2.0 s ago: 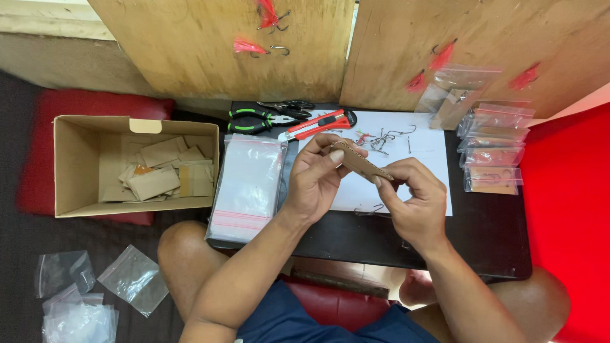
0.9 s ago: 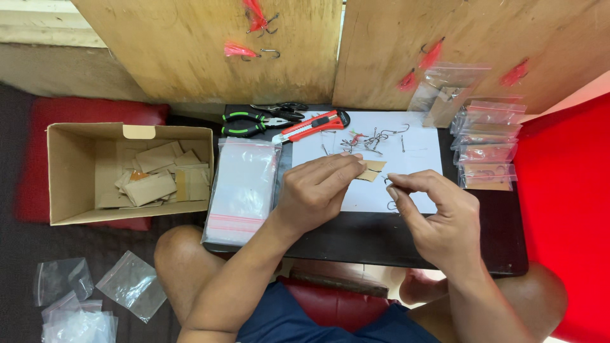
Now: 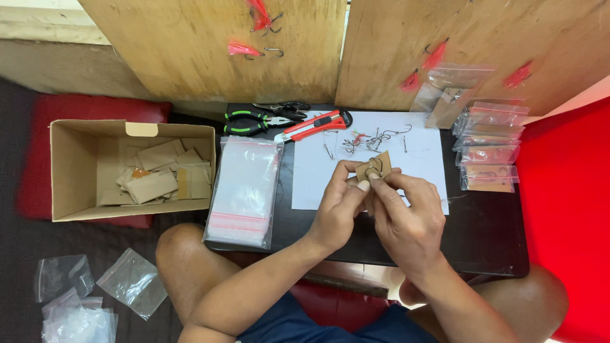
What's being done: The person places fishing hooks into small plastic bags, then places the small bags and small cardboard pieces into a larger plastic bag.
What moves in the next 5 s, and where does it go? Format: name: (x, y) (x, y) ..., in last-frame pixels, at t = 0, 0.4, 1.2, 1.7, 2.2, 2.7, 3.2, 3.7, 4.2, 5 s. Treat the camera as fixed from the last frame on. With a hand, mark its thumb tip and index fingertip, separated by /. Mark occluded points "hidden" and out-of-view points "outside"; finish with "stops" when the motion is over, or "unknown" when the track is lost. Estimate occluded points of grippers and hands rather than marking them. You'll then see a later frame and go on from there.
small brown cardboard card: (374, 171) (370, 181) (366, 180) (365, 179) (359, 178) (353, 171) (358, 174) (369, 177) (368, 180) (345, 163)
fishing hook rig on line: (374, 170) (367, 173) (363, 175) (364, 176) (357, 181) (358, 180) (361, 179) (367, 175) (367, 175) (357, 174)
left hand: (365, 183)/(370, 172) (351, 165)/(359, 182) (353, 166)/(353, 180) (355, 167)/(355, 176) (349, 159)/(345, 166) (340, 152)/(338, 161) (346, 156)/(344, 164) (357, 160)/(360, 168) (356, 160)/(359, 167) (344, 144)/(331, 150)
right hand: (382, 180)/(373, 180) (374, 185)/(367, 185) (375, 188)/(369, 185) (372, 189)/(367, 186) (366, 189)/(363, 184) (368, 182)/(364, 178) (368, 183)/(370, 174) (375, 180)/(376, 178) (374, 180)/(376, 182) (371, 181)/(378, 161)

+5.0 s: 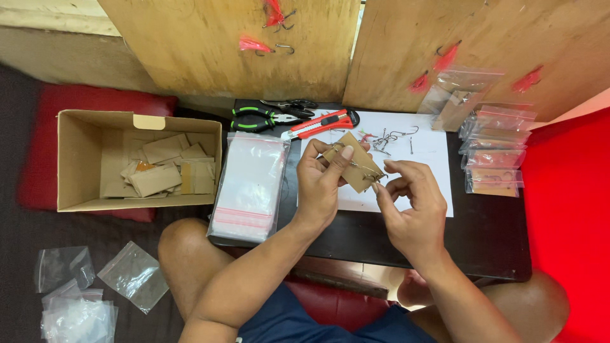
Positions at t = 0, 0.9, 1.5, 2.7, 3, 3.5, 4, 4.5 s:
small brown cardboard card: (354, 162) (338, 148) (352, 152) (358, 173) (357, 170) (368, 176) (376, 182) (393, 186)
fishing hook rig on line: (366, 173) (352, 165) (369, 159) (365, 189) (365, 187) (375, 188) (382, 195) (406, 183)
left hand: (354, 143)/(340, 149) (324, 128)/(316, 137) (333, 137)/(331, 143) (363, 148)/(347, 150) (358, 143)/(345, 148) (355, 151)/(351, 159) (361, 158)/(360, 143) (384, 184)/(382, 158)
right hand: (379, 181)/(388, 161) (370, 184)/(369, 187) (390, 172)/(391, 175) (382, 205)/(380, 206) (381, 204)/(382, 206) (383, 201)/(383, 207) (400, 201)/(392, 207) (427, 172)/(415, 180)

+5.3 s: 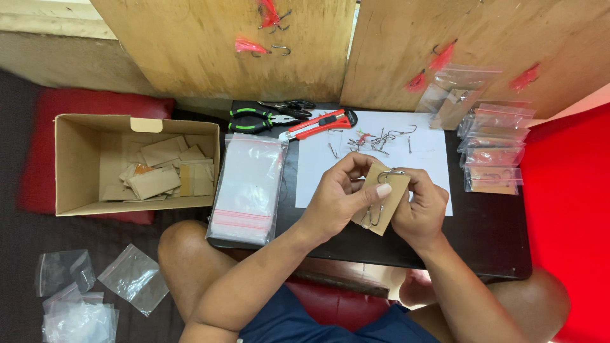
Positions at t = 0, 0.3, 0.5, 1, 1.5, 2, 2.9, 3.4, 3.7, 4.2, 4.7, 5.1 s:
small brown cardboard card: (380, 197) (377, 195) (375, 197) (367, 187) (367, 185) (356, 173) (359, 167) (356, 164) (362, 168) (348, 171) (345, 177) (348, 180)
fishing hook rig on line: (381, 191) (378, 189) (376, 189) (366, 186) (367, 182) (357, 174) (360, 169) (360, 168) (368, 173) (362, 180) stops
left hand: (387, 188)/(382, 165) (383, 184)/(379, 168) (383, 182)/(379, 170) (369, 168)/(362, 162) (378, 179)/(371, 143) (369, 160)/(367, 154) (357, 165)/(353, 147) (352, 164)/(347, 152) (349, 180)/(359, 135) (348, 182)/(358, 152) (346, 184)/(356, 155) (348, 186)/(357, 166)
right hand: (402, 174)/(392, 177) (399, 178)/(390, 183) (395, 179)/(387, 188) (387, 176)/(369, 181) (377, 185)/(371, 183) (366, 188)/(368, 177) (391, 180)/(382, 170) (382, 182)/(384, 171) (394, 170)/(389, 174) (377, 180)/(374, 179) (381, 184)/(380, 176) (388, 182)/(385, 180)

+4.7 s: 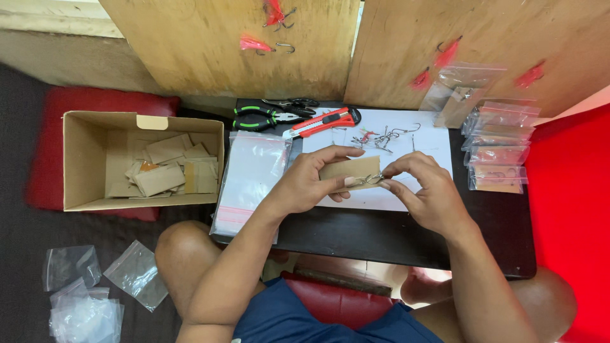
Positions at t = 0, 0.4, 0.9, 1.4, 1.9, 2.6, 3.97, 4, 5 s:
small brown cardboard card: (350, 174) (352, 177) (355, 180) (359, 188) (361, 189) (359, 184) (368, 183) (368, 183) (363, 184)
left hand: (351, 180)/(361, 152) (352, 183)/(362, 163) (355, 184)/(364, 163) (358, 192)/(366, 170) (360, 194)/(364, 172) (357, 186)/(369, 160) (365, 178)/(376, 165) (365, 179)/(375, 166) (364, 174)/(374, 175)
right hand: (386, 182)/(385, 173) (393, 179)/(390, 177) (393, 171)/(392, 172) (391, 174)/(389, 174) (392, 175)/(391, 175) (390, 174)/(390, 171) (392, 169)/(394, 169) (392, 169)/(394, 168) (394, 170)/(394, 163)

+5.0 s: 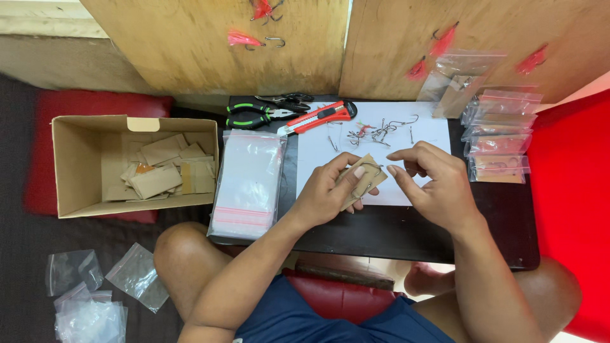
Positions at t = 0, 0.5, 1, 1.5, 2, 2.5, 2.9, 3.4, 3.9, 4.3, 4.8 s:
small brown cardboard card: (359, 181) (361, 178) (354, 170) (352, 169) (353, 165) (344, 160) (344, 155) (366, 159) (360, 156) (362, 159) (363, 161)
fishing hook rig on line: (366, 176) (367, 175) (358, 167) (355, 164) (355, 162) (347, 156) (346, 154) (365, 160) (371, 153) (372, 158) (373, 162)
left hand: (360, 170)/(371, 171) (358, 166)/(370, 162) (342, 152)/(355, 148) (339, 150)/(347, 149) (341, 145)/(348, 145) (329, 143)/(337, 140) (328, 147)/(334, 142) (350, 145)/(362, 139) (368, 166)/(363, 146) (368, 170)/(366, 151) (364, 171)/(366, 153)
right hand: (391, 165)/(390, 158) (392, 161)/(388, 161) (376, 164)/(370, 161) (363, 166)/(359, 166) (362, 171)/(358, 171) (361, 186)/(344, 168) (353, 178)/(351, 176) (398, 149)/(385, 152) (404, 163)/(388, 142) (397, 150)/(395, 140) (394, 158)/(392, 150)

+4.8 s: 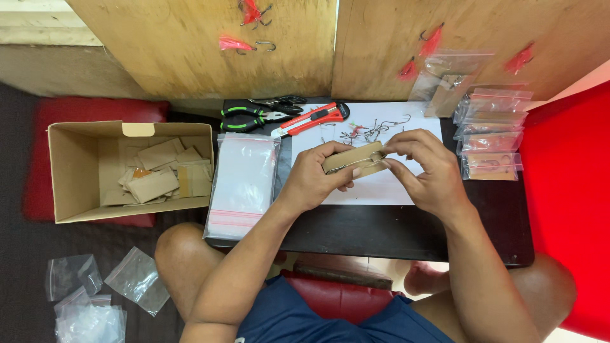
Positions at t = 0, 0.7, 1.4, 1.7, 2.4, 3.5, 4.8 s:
small brown cardboard card: (355, 161) (352, 170) (349, 169) (345, 170) (351, 170) (356, 162) (361, 160)
right hand: (385, 157)/(383, 149) (384, 172)/(378, 170) (386, 160)/(381, 162) (386, 167)/(383, 164) (388, 156)/(384, 153) (382, 156)/(381, 149) (387, 147)/(383, 150)

